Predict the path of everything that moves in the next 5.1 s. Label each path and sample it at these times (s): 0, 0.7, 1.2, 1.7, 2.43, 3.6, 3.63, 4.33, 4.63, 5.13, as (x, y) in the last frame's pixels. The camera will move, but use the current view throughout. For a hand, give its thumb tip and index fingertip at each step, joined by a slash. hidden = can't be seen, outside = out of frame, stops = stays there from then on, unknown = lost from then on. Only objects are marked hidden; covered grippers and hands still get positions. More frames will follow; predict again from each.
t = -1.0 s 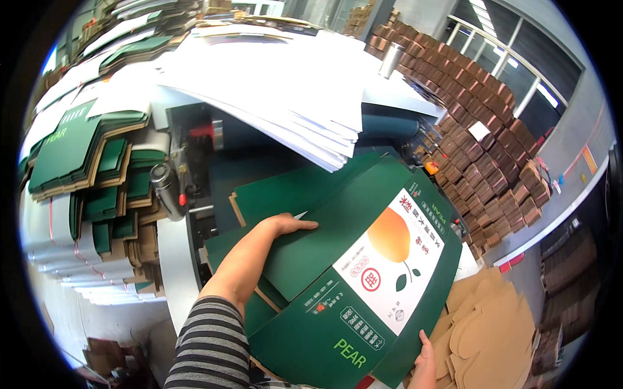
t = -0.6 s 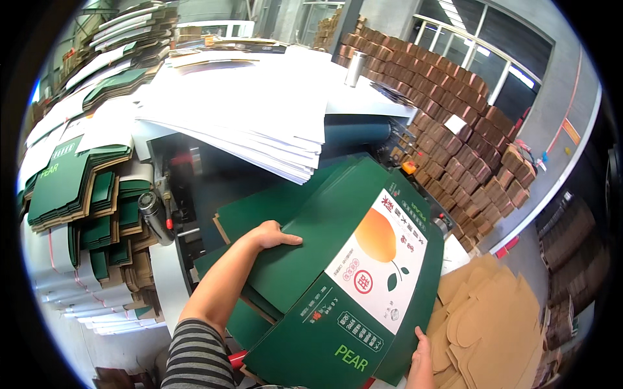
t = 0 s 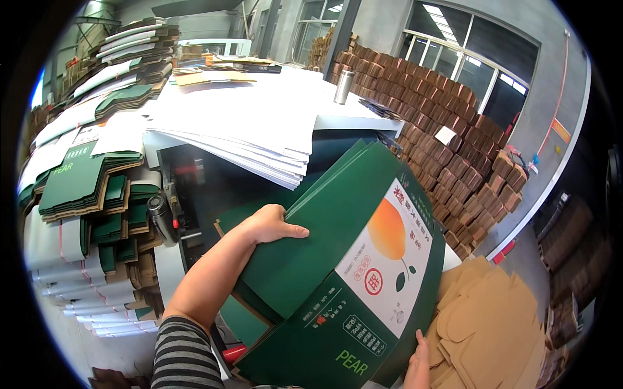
stack of flat green pear cartons: (355, 259) (374, 231) (515, 360) hidden hidden hidden hidden hidden hidden hidden
left hand: (306, 235)/(289, 226) outside/(156, 319) unknown
right hand: (420, 331)/(415, 329) (413, 295)/(398, 283) (457, 237)/(436, 227) outside outside outside outside outside unknown

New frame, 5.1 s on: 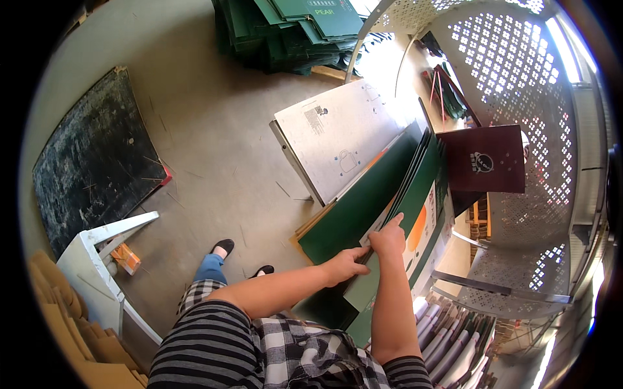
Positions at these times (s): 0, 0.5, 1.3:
stack of flat green pear cartons: (401, 229) (396, 219) (392, 215)
left hand: (368, 274)/(375, 251) (334, 220)/(330, 198) (339, 220)/(342, 210)
right hand: (372, 234)/(405, 216) (381, 232)/(408, 212) (371, 218)/(397, 199)

